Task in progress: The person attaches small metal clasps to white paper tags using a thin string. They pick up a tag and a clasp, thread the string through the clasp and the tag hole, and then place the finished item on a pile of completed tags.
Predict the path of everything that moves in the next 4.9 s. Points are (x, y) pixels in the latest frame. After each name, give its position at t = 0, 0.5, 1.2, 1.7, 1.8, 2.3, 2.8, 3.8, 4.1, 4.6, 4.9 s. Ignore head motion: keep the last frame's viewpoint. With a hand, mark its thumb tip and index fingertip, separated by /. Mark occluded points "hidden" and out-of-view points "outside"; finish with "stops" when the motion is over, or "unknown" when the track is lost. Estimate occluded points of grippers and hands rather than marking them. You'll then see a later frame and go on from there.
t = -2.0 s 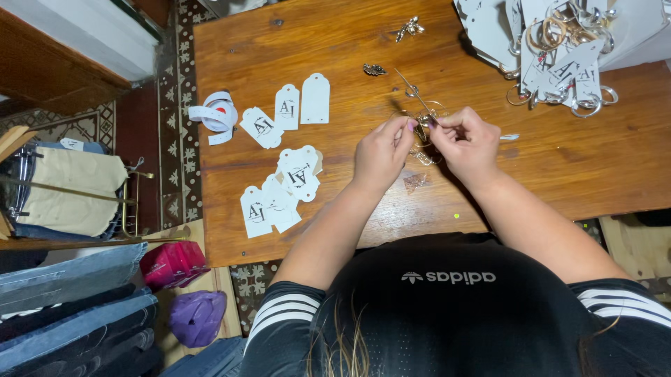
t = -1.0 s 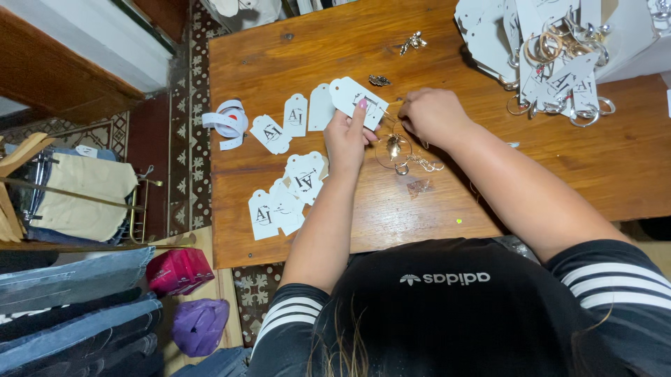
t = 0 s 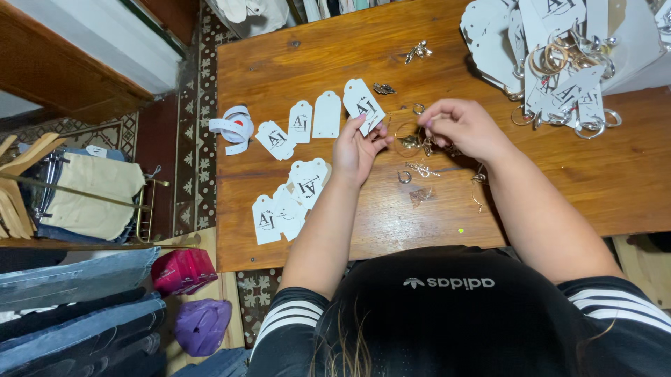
white AJ logo paper tag: (364, 107) (373, 108) (374, 111) (368, 114) (376, 117) (381, 119) (375, 124) (386, 130) (426, 105) stops
thin metal hoop with charm: (411, 137) (411, 137) (410, 137) (412, 134) (413, 134) (414, 134) (412, 135) (409, 152) (408, 135) stops
left hand: (364, 115)/(370, 116) (385, 120)/(381, 128) (389, 122)/(381, 125) (384, 123)/(376, 125) (391, 128)/(382, 128) (396, 132)/(388, 129) (395, 132)/(392, 133) (402, 142)/(403, 154) (398, 146)/(409, 123) (398, 133)/(393, 123) (393, 129)/(399, 131)
right hand: (429, 126)/(423, 122) (426, 134)/(417, 125) (425, 135)/(419, 124) (425, 134)/(423, 137) (425, 132)/(423, 136) (423, 129)/(421, 136) (417, 132)/(418, 139) (409, 152)/(409, 148) (415, 139)/(411, 127) (426, 128)/(422, 116) (421, 134)/(418, 120)

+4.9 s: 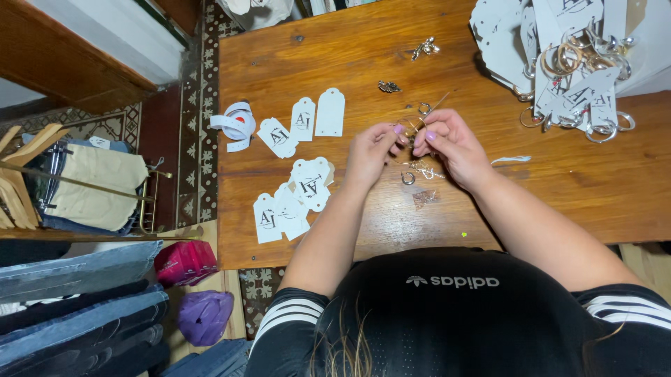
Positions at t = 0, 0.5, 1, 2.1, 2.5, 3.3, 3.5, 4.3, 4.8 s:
white AJ logo paper tag: (435, 108) (432, 123) (430, 121) (571, 25) hidden hidden hidden hidden hidden
white AJ logo paper tag with brown back: (309, 185) (309, 185) (309, 185) (309, 185) (313, 189) (316, 190) (297, 195) (371, 127) (377, 114)
left hand: (399, 128)/(404, 130) (399, 132)/(406, 130) (399, 138)/(402, 136) (251, 171)/(249, 161) (322, 204)/(298, 181) (322, 205)/(308, 164) (287, 180)/(287, 179) (380, 151)/(381, 146) (378, 133)/(379, 115)
right hand: (428, 133)/(425, 119) (421, 140)/(409, 144) (425, 137)/(413, 141) (570, 20)/(569, 8) (548, 45)/(555, 24) (482, 139)/(480, 123) (465, 145)/(461, 128) (430, 119)/(428, 98) (420, 177)/(421, 167)

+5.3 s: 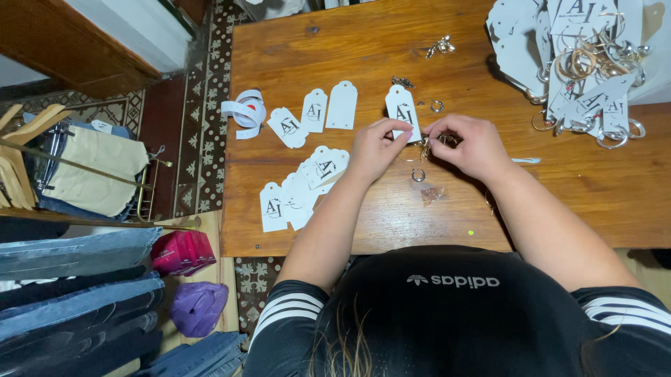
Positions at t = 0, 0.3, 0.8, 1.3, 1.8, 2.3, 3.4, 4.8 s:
white AJ logo paper tag with brown back: (403, 113) (416, 120) (418, 125) (419, 137) (423, 152) (427, 147) (421, 142) (409, 120)
small silver bow-shaped jewelry piece: (426, 147) (425, 145) (423, 141) (422, 152) (427, 166) (430, 164) (425, 155) (422, 140)
left hand: (410, 137)/(414, 127) (422, 144)/(425, 136) (419, 141)/(424, 134) (419, 155)/(422, 147) (422, 172)/(426, 162) (426, 169)/(431, 159) (419, 160)/(424, 150) (418, 140)/(418, 132)
right hand: (428, 145)/(430, 140) (427, 143)/(430, 140) (425, 141)/(422, 135) (424, 151)/(424, 150) (425, 171)/(430, 164) (428, 167)/(431, 161) (425, 155)/(430, 154) (427, 140)/(424, 138)

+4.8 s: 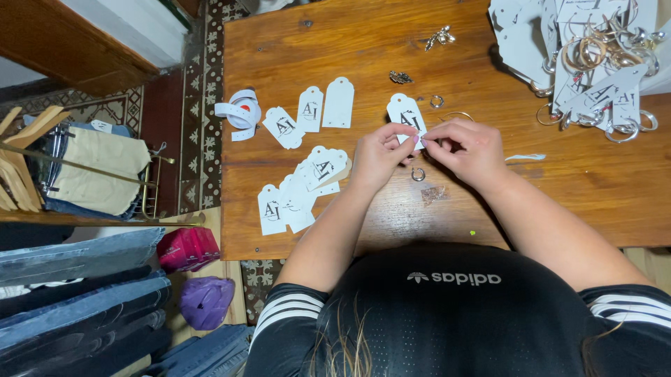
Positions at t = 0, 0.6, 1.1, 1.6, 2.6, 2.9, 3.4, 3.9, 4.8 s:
white AJ logo paper tag with brown back: (407, 120) (416, 115) (528, 66) (549, 75) (530, 87) (531, 82) (543, 75) (533, 86) (533, 76)
small silver bow-shaped jewelry piece: (421, 138) hidden hidden hidden hidden hidden (542, 117) (536, 115) (526, 112)
left hand: (417, 140)/(417, 132) (426, 137)/(428, 129) (517, 126)/(525, 112) (548, 100)/(558, 94) (538, 111)/(536, 108) (537, 106)/(533, 104) (542, 97)/(532, 84) (538, 106)/(535, 98) (532, 79)/(520, 89)
right hand: (426, 141)/(423, 138) (438, 137)/(439, 133) (532, 96)/(534, 93) (558, 102)/(569, 101) (553, 105)/(559, 104) (547, 105)/(553, 101) (551, 107)/(553, 105) (542, 110)/(540, 109) (531, 118)/(532, 110)

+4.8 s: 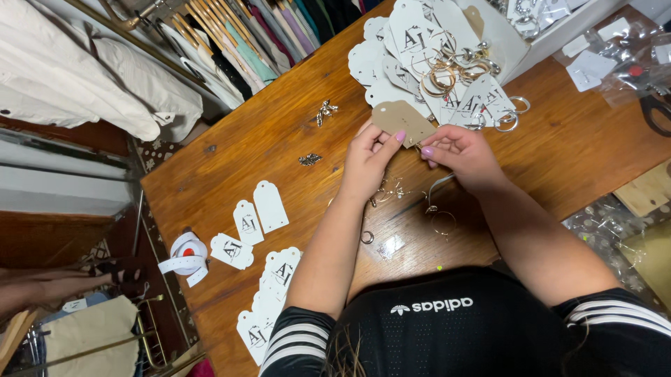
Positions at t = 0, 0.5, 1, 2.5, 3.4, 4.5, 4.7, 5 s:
white AJ logo paper tag with brown back: (404, 123) (373, 141) (369, 139) (390, 119) (397, 116) (406, 121) (407, 123) (411, 127)
small silver bow-shaped jewelry piece: (419, 148) hidden hidden hidden hidden (410, 147) (405, 148) (410, 152)
left hand: (402, 131)/(398, 141) (365, 137)/(377, 136) (360, 134)/(370, 134) (395, 135)/(394, 124) (393, 137)/(399, 128) (399, 137)/(403, 132) stops
right hand: (425, 151)/(423, 143) (407, 179)/(409, 171) (427, 180)/(440, 177) (409, 139)/(404, 130) (411, 149)/(413, 143) (415, 135)/(411, 129) (412, 138)/(405, 132) (412, 139)/(405, 133)

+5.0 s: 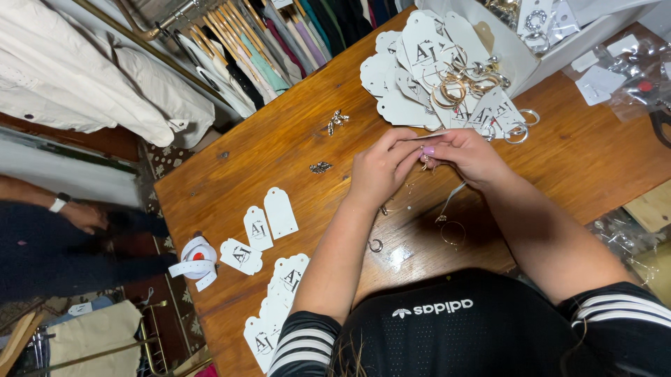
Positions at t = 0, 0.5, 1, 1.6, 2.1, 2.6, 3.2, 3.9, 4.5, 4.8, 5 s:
white AJ logo paper tag with brown back: (426, 136) (426, 138) (423, 137) (403, 120) (412, 130) (411, 129) (417, 134) (409, 129) (415, 125) (417, 128) (422, 133)
small silver bow-shaped jewelry piece: (425, 161) (426, 162) (428, 157) (429, 151) (424, 165) (424, 165) (424, 170) (427, 165) (431, 155) (433, 149) (434, 144)
left hand: (418, 150)/(423, 144) (420, 150)/(422, 146) (420, 148)/(422, 144) (409, 144)/(409, 135) (413, 154)/(414, 146) (411, 156)/(413, 149) (415, 159)/(417, 152) (408, 152)/(409, 145) (414, 146)/(415, 135) (425, 147)/(425, 139) (428, 151)/(430, 143)
right hand: (426, 148)/(419, 143) (425, 146)/(419, 142) (426, 144)/(423, 142) (436, 136)/(432, 131) (426, 148)/(423, 144) (429, 151)/(426, 147) (424, 156)/(423, 152) (430, 160)/(423, 149) (431, 140)/(434, 131) (436, 141)/(444, 136) (432, 145)/(441, 142)

